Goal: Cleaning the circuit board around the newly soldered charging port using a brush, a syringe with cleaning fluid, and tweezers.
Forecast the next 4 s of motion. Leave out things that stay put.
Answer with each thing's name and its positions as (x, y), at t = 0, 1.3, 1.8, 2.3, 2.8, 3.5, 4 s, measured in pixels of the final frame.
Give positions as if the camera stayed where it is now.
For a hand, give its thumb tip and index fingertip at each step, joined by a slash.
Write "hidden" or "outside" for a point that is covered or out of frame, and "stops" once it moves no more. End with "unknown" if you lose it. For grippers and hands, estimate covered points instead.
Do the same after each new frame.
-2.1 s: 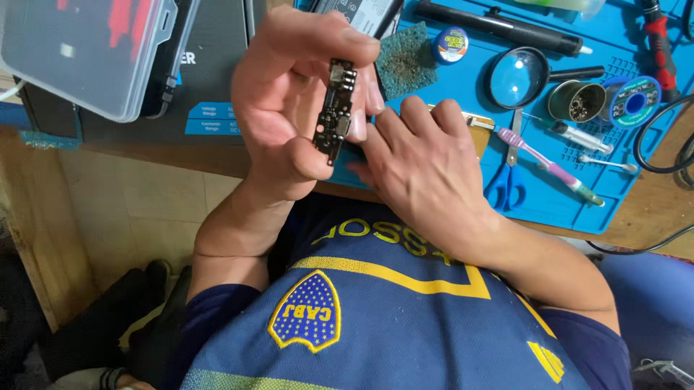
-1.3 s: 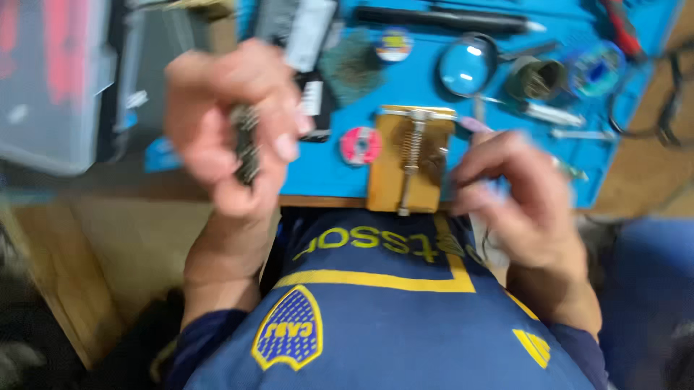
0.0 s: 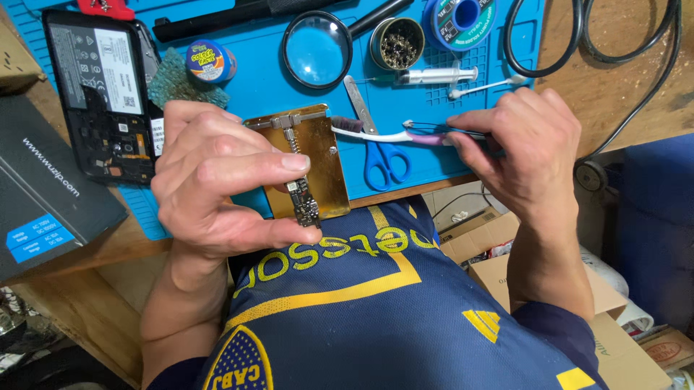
small black charging port circuit board: (303, 200) (324, 223) (319, 227) (316, 233) (316, 228) stops
black curved tweezers with cotton wad: (453, 129) (373, 214) (368, 212) (369, 237) (366, 215) (372, 208) (380, 211)
left hand: (321, 235)/(292, 165) (336, 255)/(331, 183) (329, 260)/(325, 189) (327, 265)/(324, 193) (328, 259)/(323, 188) stops
right hand: (447, 128)/(454, 120) (388, 219)/(385, 192) (388, 221)/(385, 191) (382, 241)/(380, 210) (383, 224)/(379, 190) (393, 221)/(390, 181) (397, 223)/(403, 181)

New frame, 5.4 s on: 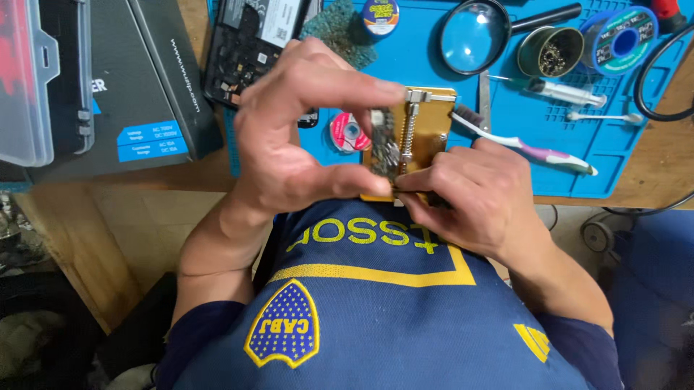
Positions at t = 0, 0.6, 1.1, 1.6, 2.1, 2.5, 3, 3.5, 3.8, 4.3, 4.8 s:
small black charging port circuit board: (384, 144) (378, 181) (382, 182) (415, 204) (417, 204) (416, 201) (393, 142) (387, 142) (440, 189) (449, 198) (443, 198)
black curved tweezers with cotton wad: (410, 192) (379, 175) (377, 177) (476, 216) (457, 228) (460, 221) (506, 167) (504, 170) (508, 173) (475, 168) (469, 172)
left hand: (383, 191)/(384, 98) (376, 220)/(389, 131) (379, 222)/(396, 135) (418, 239)/(432, 168) (425, 241)/(439, 169) (429, 222)/(437, 182) (386, 151)/(395, 119) (392, 155)/(393, 129) (403, 193)/(415, 213) (450, 247)/(437, 208) (449, 235)/(449, 162)
right hand: (399, 186)/(407, 187) (397, 175)/(430, 185) (393, 182)/(393, 170) (493, 209)/(495, 204) (476, 224)/(473, 211) (479, 217)/(475, 204) (512, 170)/(515, 164) (506, 175)/(510, 164) (510, 181)/(505, 173) (471, 178)/(484, 167) (460, 178)/(484, 167)

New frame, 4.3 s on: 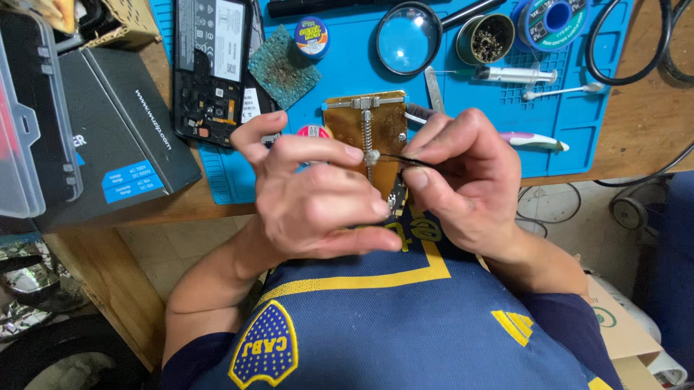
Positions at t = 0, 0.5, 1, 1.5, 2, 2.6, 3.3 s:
small black charging port circuit board: (397, 195) (393, 195) (382, 195) (390, 200) stops
black curved tweezers with cotton wad: (418, 163) (416, 167) (434, 163) (434, 194) (432, 197) (442, 191) (432, 211)
left hand: (403, 241)/(386, 206) (400, 230)/(391, 161) (398, 234)/(381, 167) (398, 244)/(389, 172) (401, 242)/(393, 173) (398, 242)/(390, 170) (400, 241)/(389, 168)
right hand: (414, 173)/(427, 160) (410, 174)/(428, 160) (435, 162)/(457, 152) (452, 183)/(450, 181) (449, 195)/(444, 178) (460, 187)/(462, 175) (452, 205)/(446, 189)

